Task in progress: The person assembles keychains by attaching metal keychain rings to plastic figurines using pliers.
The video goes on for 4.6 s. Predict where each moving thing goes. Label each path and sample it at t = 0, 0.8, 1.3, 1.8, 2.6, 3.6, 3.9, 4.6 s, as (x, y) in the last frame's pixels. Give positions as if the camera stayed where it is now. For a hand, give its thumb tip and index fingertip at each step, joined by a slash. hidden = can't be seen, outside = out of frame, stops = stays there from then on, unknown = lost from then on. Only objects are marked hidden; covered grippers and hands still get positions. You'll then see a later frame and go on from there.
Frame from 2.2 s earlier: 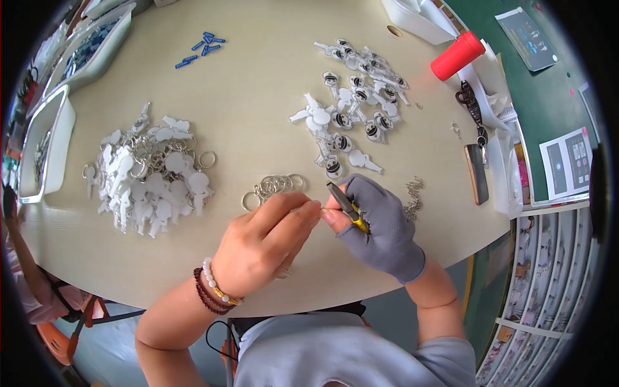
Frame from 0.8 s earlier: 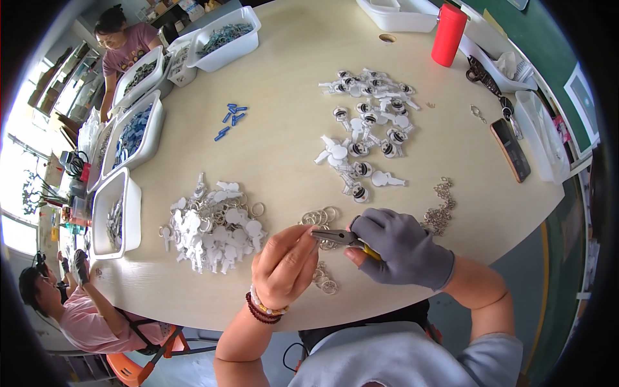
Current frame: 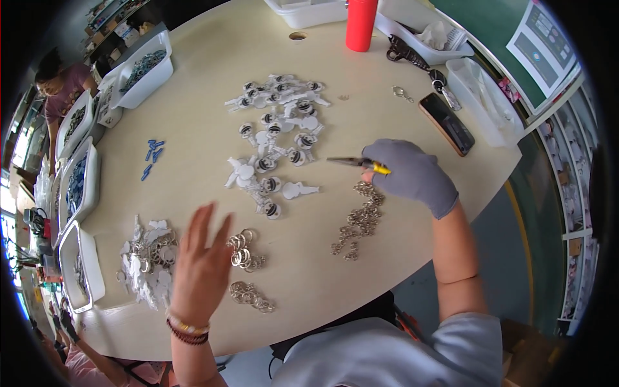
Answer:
yellow-handled pliers: (364, 163) (344, 175) (332, 201) (308, 243) (303, 261) (304, 247) (313, 241) (297, 232)
white plastic figurine: (270, 208) (279, 205) (276, 241) (287, 266) (272, 276) (277, 270) (279, 260) (268, 263)
left hand: (224, 247)/(227, 215) (265, 213)/(274, 200) (274, 246)/(285, 240) (288, 273)/(290, 264) (298, 276)/(296, 270) (291, 275)/(292, 261) (291, 266)/(293, 258) (278, 270)/(273, 257)
right hand: (371, 174)/(372, 162) (358, 181)/(358, 170) (332, 219)/(333, 208) (307, 262)/(312, 254) (310, 272)/(305, 260) (299, 261)/(306, 257) (302, 254)/(309, 247) (282, 253)/(287, 250)

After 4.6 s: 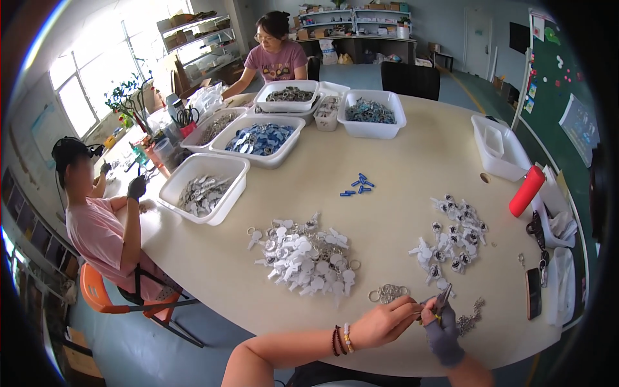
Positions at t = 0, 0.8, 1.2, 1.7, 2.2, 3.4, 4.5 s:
yellow-handled pliers: (440, 305) (447, 261) (429, 257) (370, 250) (243, 213) (258, 233) hidden
small white parts container: (327, 111) (327, 111) (327, 111) (327, 111) (327, 111) (328, 135) (462, 148)
white plastic figurine: (418, 312) (407, 288) (408, 283) (364, 250) (238, 202) (253, 234) hidden
left hand: (412, 321)/(418, 311) (404, 291)/(408, 284) (406, 285)/(419, 281) (361, 239)/(375, 239) (230, 202)/(236, 198) (245, 233)/(253, 235) (238, 233)/(236, 238)
right hand: (421, 313)/(424, 312) (446, 270)/(440, 256) (422, 272)/(434, 256) (376, 276)/(385, 253) (339, 161)/(338, 170) (335, 156)/(341, 152) (470, 163)/(467, 159)

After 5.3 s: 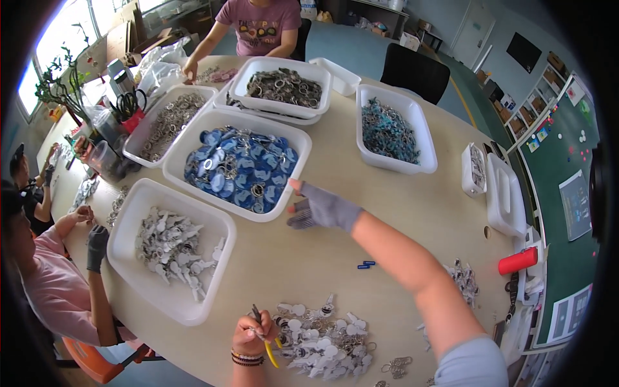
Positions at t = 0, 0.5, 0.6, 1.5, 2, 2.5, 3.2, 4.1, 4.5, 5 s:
yellow-handled pliers: (262, 329) (260, 327) (264, 326) (258, 322) (258, 318) (262, 327) (269, 331) (277, 335) (278, 330) (268, 329)
white tray of blue keychains: (238, 164) (261, 181) (280, 189) (463, 252) (457, 221) stops
white tray of teal keychains: (393, 131) (393, 131) (393, 131) (393, 131) (393, 131) (393, 131) (349, 147) (290, 196) (265, 164) (262, 165)
white plastic figurine: (257, 333) (257, 331) (260, 331) hidden hidden (261, 335) (265, 333) (271, 335) (273, 334) hidden
left hand: (248, 334)/(258, 334) (249, 330)/(259, 330) (250, 329)/(261, 329) (246, 328)/(255, 328) (251, 331)/(259, 331) (253, 333)/(262, 332) (257, 332)/(269, 332) (266, 336)/(277, 334) (264, 337)/(274, 336) (260, 339)/(266, 338)
right hand: (294, 187)/(292, 199) (314, 211)/(315, 210) (334, 222)/(335, 223) (476, 309)/(471, 291) (488, 263)/(484, 264) (484, 219)/(491, 213) (342, 189)/(341, 185) (363, 220)/(360, 214) (331, 164)/(323, 146) (479, 275)/(484, 265)

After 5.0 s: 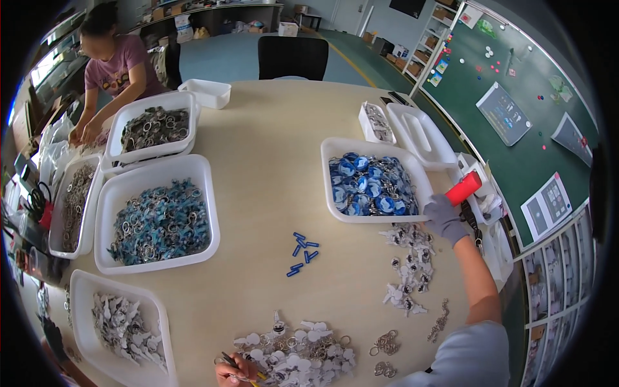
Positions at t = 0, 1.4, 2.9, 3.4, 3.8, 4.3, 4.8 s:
yellow-handled pliers: (237, 369) (225, 368) (375, 374) (384, 360) (412, 348) (408, 327) (421, 323)
white tray of blue keychains: (375, 182) (353, 126) (352, 132) stops
white plastic figurine: hidden hidden (371, 374) (386, 359) (420, 345) (433, 348) (398, 336)
pile of white and black figurines: (409, 266) (409, 266) (384, 272) (394, 283) (400, 279) stops
left hand: (235, 380)/(241, 376) (218, 379)/(224, 376) (369, 373)/(373, 368) (383, 357)/(386, 353) (419, 347)/(419, 340) (433, 345)/(436, 337) (395, 340)/(399, 332)
right hand: (424, 224)/(425, 212) (325, 154)/(323, 132) (373, 255)/(367, 232) (410, 262)/(409, 242) (420, 363)/(398, 352) (407, 343)/(395, 333) (419, 327)/(420, 321)

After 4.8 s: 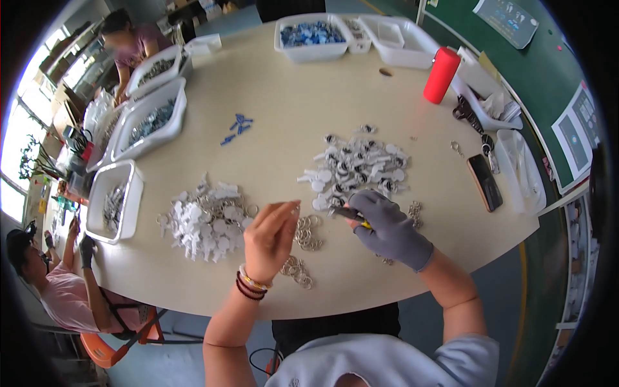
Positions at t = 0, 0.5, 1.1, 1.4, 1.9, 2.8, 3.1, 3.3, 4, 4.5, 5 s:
yellow-handled pliers: (354, 216) (316, 240) (374, 196) (375, 205) (375, 210) (365, 225) (351, 234) (345, 238) (329, 233) (319, 238) (315, 234)
white plastic figurine: (294, 210) (272, 201) (323, 229) (327, 232) (326, 232) (325, 231) (317, 230) (313, 230) (294, 228) stops
metal key ring with chain: hidden hidden (343, 222) (341, 225) (342, 230) (334, 234) (332, 234) (326, 234) (299, 235) (300, 247) (307, 249)
left hand: (291, 214)/(293, 202) (275, 201)/(280, 195) (318, 235)/(320, 226) (318, 240)/(322, 230) unknown
right hand: (352, 223)/(350, 211) (332, 232)/(324, 221) (355, 219)/(354, 220) (350, 222)/(351, 221) (352, 229)/(354, 228) (344, 236)/(349, 227) (337, 236)/(341, 226) (339, 236)/(342, 226) (334, 245)/(324, 214) (324, 250)/(324, 222) (317, 249)/(326, 237)

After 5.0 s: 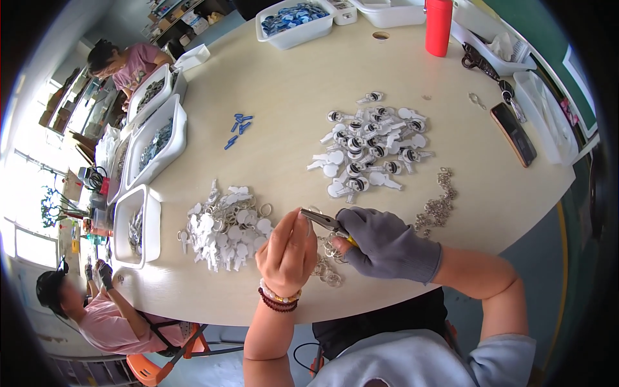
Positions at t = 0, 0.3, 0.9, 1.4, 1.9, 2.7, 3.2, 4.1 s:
yellow-handled pliers: (334, 225) (343, 219) (347, 222) (347, 223) (349, 219) (420, 175) (392, 226) (379, 221)
white plastic figurine: (304, 221) (301, 216) (303, 219) (306, 219) (307, 217) (266, 233) (245, 240) (245, 240)
metal key ring with chain: (326, 244) (318, 228) (333, 238) (334, 239) (335, 237) hidden hidden hidden
white plastic figurine: hidden hidden hidden hidden (340, 189) (340, 189) (340, 189) (320, 204)
left hand: (303, 225)/(301, 214) (303, 226)/(300, 212) (300, 225)/(300, 208) (304, 226)/(304, 209) (304, 225)/(306, 208) (239, 237)/(240, 216) (339, 211)/(336, 188) (324, 211)/(320, 203)
right hand: (339, 242)/(348, 226) (345, 238)/(350, 218) (353, 236)/(360, 213) (351, 235)/(364, 217) (351, 234)/(363, 217) (421, 186)/(420, 173) (410, 229)/(409, 221) (388, 226)/(390, 215)

